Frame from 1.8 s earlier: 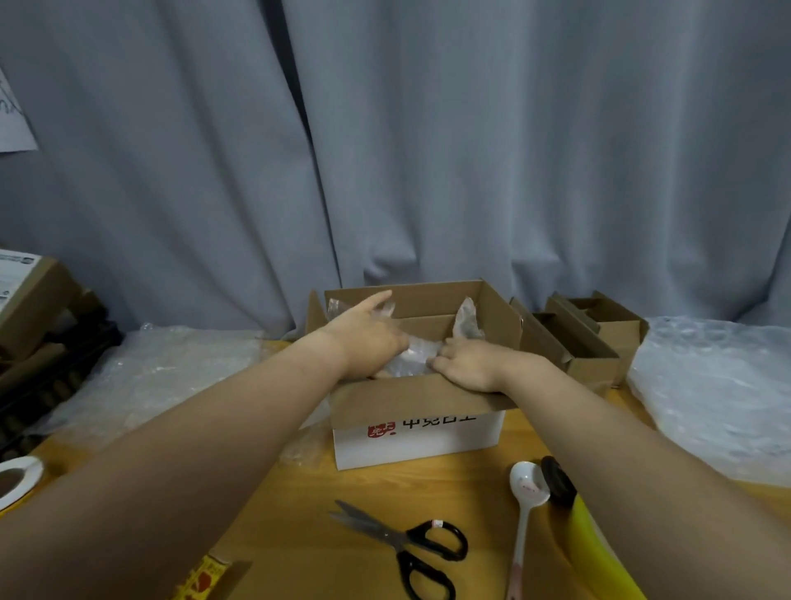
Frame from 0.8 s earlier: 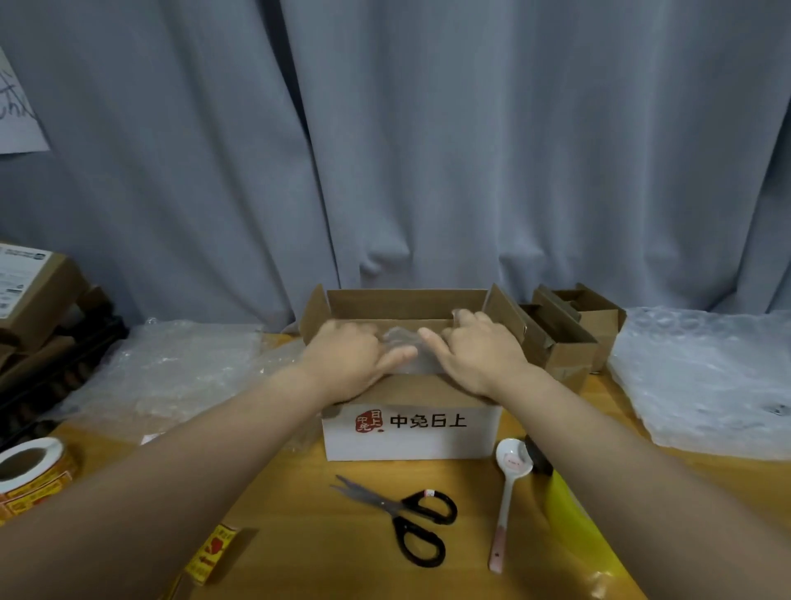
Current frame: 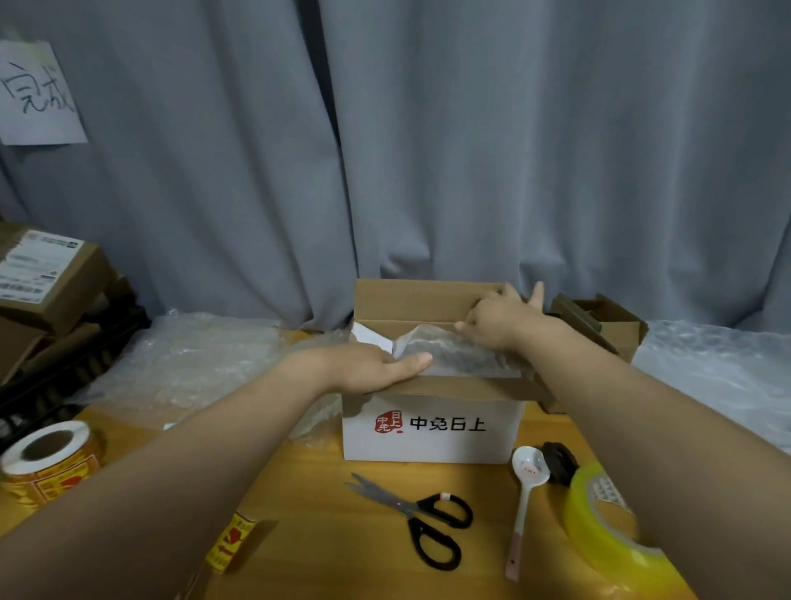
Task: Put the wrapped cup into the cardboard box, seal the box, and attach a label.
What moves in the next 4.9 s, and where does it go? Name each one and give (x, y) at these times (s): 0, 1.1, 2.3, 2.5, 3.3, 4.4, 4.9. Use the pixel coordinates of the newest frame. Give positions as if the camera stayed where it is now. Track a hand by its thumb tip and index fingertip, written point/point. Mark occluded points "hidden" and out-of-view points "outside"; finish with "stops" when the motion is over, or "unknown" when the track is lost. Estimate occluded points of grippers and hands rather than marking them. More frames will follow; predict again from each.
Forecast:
white cardboard box: (431, 387) (436, 393) (447, 402) (445, 402) (444, 420) stops
yellow packing tape roll: (618, 526) (618, 526) (618, 526) (618, 526) outside outside (497, 552)
left hand: (432, 356)/(399, 383) (448, 362)/(438, 324) (448, 392)/(443, 344) (450, 388)/(440, 343) (495, 467)/(492, 442) (453, 379)/(437, 380) (403, 296)/(395, 312)
right hand: (456, 321)/(475, 319) (431, 336)/(432, 338) (477, 346)/(463, 337) (486, 345)/(475, 332) (624, 582)/(560, 497) (432, 413)/(436, 351) (430, 347)/(434, 358)

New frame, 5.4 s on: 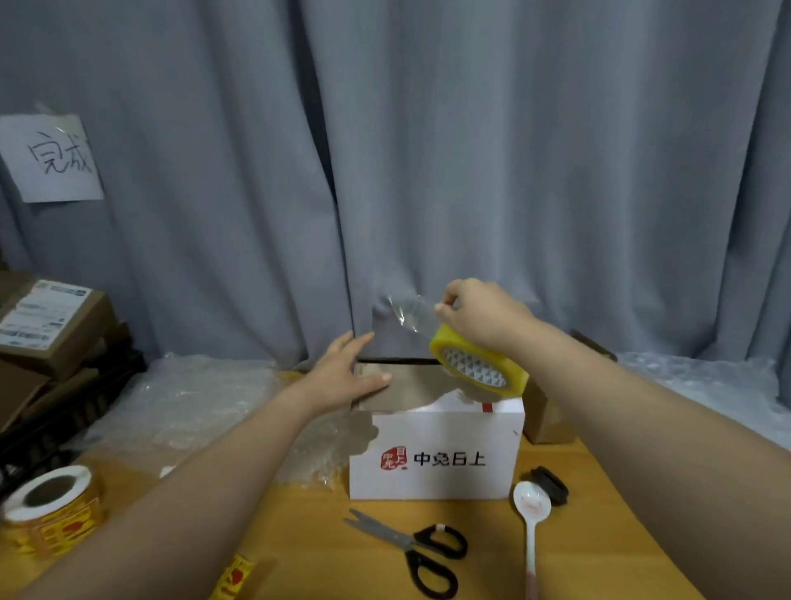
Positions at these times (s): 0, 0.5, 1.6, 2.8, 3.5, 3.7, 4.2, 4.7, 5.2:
yellow packing tape roll: (478, 362) (474, 360) (431, 365) (422, 362) (422, 365) (424, 365) (423, 348) (457, 347) (461, 351)
left hand: (390, 376)/(373, 331) (414, 402)/(400, 377) (349, 342)/(377, 369) (331, 409)/(334, 414) (354, 388)/(325, 369) (356, 364)/(393, 379) (402, 425)/(389, 361) (379, 429)/(367, 357) (411, 441)/(382, 357)
right hand: (437, 303)/(442, 311) (429, 310)/(437, 316) (383, 346)/(392, 353) (376, 333)/(404, 338) (377, 335)/(405, 336) (378, 333)/(406, 336) (427, 353)/(437, 336) (469, 338)/(460, 306) (463, 354)/(468, 352)

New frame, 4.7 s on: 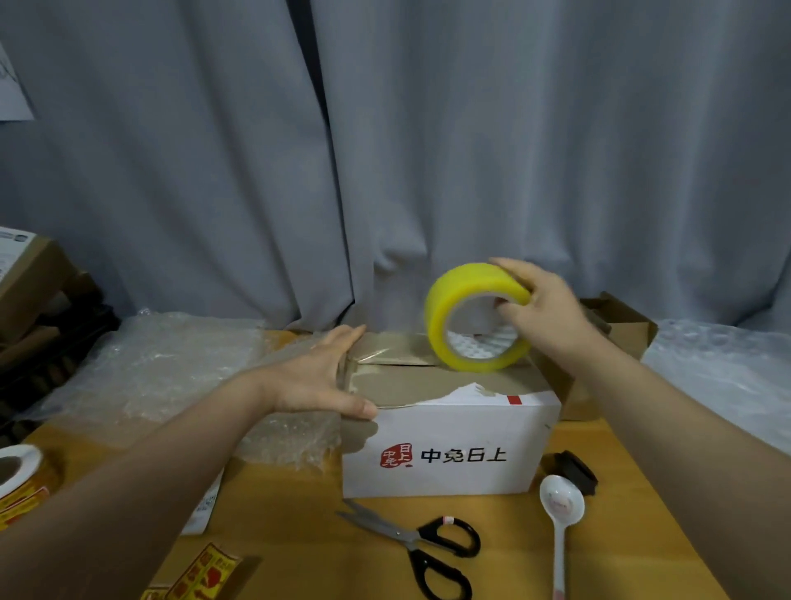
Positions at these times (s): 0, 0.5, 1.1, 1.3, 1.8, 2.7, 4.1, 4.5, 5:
white cardboard box: (447, 421) (442, 427) (444, 435) (445, 435) (449, 414) (454, 412) (508, 403) (487, 409) (457, 390)
yellow packing tape roll: (480, 317) (484, 323) (539, 335) (537, 339) (528, 335) (609, 386) (449, 510) (408, 479) (377, 453)
left hand: (380, 417)/(367, 324) (419, 430)/(384, 325) (429, 439)/(404, 334) (436, 444)/(413, 335) (458, 428)/(476, 335) (517, 455)/(520, 351) (481, 394)/(484, 455) (434, 391)/(429, 409) (394, 374)/(388, 391)
right hand: (494, 306)/(484, 265) (485, 325)/(490, 322) (546, 312)/(532, 270) (546, 315)/(537, 273) (537, 331)/(563, 305) (611, 363)/(612, 314) (457, 466)/(466, 439) (460, 370)/(460, 349) (415, 369)/(431, 330)

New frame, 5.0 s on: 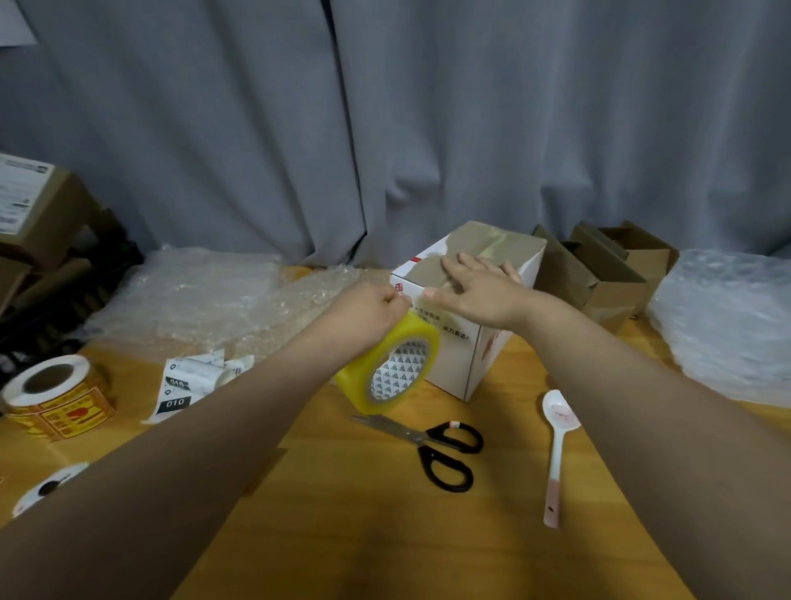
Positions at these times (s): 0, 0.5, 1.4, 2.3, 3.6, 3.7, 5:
yellow packing tape roll: (389, 362) (357, 388) (370, 387) (371, 392) (363, 401) (364, 401) (387, 404)
black-handled scissors: (423, 440) (423, 440) (426, 441) (481, 366) (445, 417) (449, 413) (466, 414)
left hand: (405, 290)/(400, 308) (391, 317)/(386, 339) (393, 333)/(395, 340) (413, 331)/(396, 334) (386, 331)/(380, 340) (384, 334)/(383, 343) (403, 341)/(399, 351)
right hand: (425, 286)/(443, 253) (411, 301)/(443, 257) (426, 452)/(426, 411) (467, 372)/(471, 391) (436, 455)/(445, 393) (440, 451)/(448, 397) (409, 338)/(414, 345)

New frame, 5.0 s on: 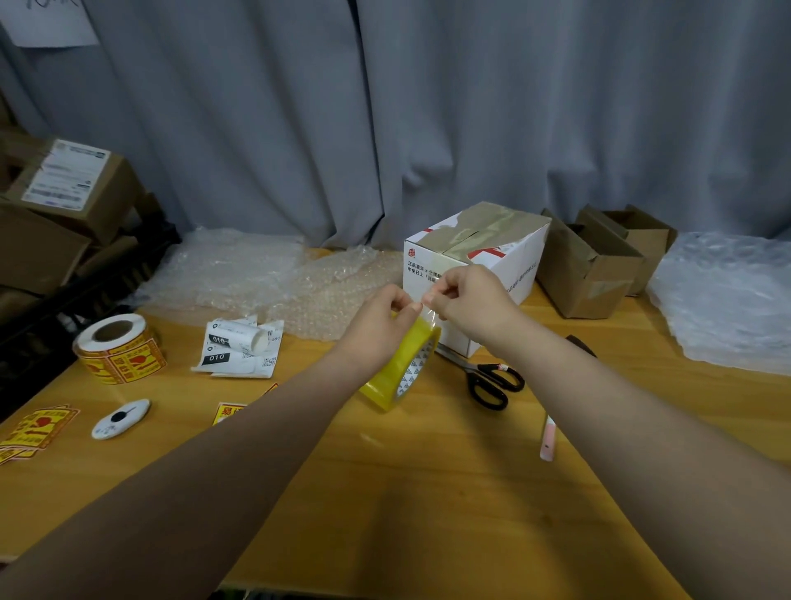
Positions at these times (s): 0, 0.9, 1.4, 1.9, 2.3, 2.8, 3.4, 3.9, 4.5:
white cardboard box: (477, 267) (477, 267) (475, 273) (473, 266) (493, 273) (489, 269) (475, 268) (478, 277) (478, 277)
yellow packing tape roll: (402, 362) (409, 365) (361, 370) (346, 391) (346, 391) (346, 391) (346, 391) (344, 372) (363, 377)
yellow and red fragile sticker: (268, 391) (268, 391) (268, 391) (268, 391) (268, 391) (268, 391) (268, 391) (268, 391) (295, 368)
left hand: (417, 299)/(414, 308) (418, 301)/(413, 259) (402, 337)/(405, 279) (426, 270)/(421, 250) (514, 241)/(519, 249) (478, 221)/(451, 209) (421, 225)/(418, 250) (309, 298)/(307, 306) (288, 362)/(282, 369)
right hand: (422, 296)/(427, 302) (418, 298)/(425, 309) (440, 254)/(451, 238) (440, 280)/(451, 246) (505, 287)/(495, 254) (488, 277)/(498, 253) (525, 264)/(521, 242) (306, 372)/(327, 361) (340, 370)/(353, 351)

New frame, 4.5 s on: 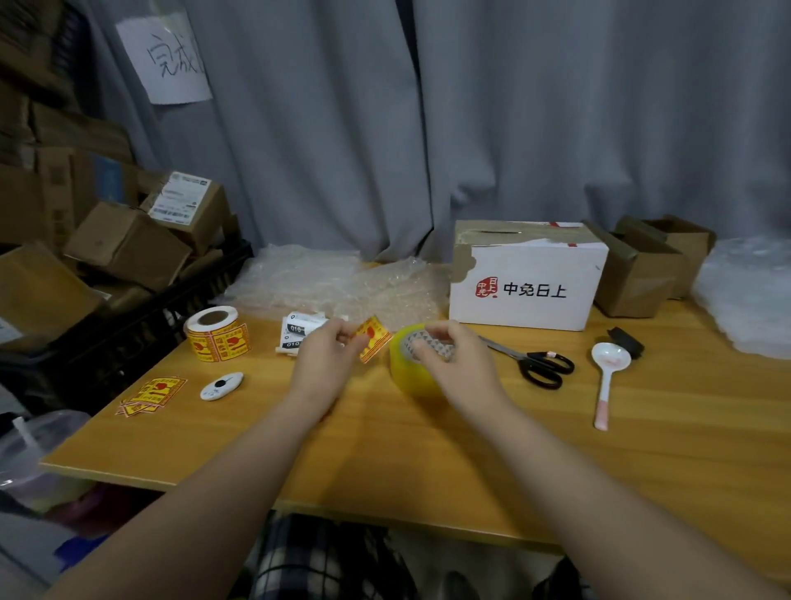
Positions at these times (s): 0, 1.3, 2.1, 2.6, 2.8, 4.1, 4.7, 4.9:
yellow and red fragile sticker: (372, 338) (541, 301) (521, 307) (524, 310) (523, 312) (519, 316) (516, 313) (515, 310)
left hand: (365, 334)/(360, 341) (513, 301)/(524, 307) (517, 309)/(525, 313) (517, 311)/(526, 316) (516, 313)/(524, 317) (510, 317)/(516, 319) stops
right hand: (412, 338)/(421, 326) (527, 295)/(517, 290) (524, 306)/(517, 294) (524, 309)/(516, 302) (524, 311)/(516, 304) (521, 314)/(511, 306) stops

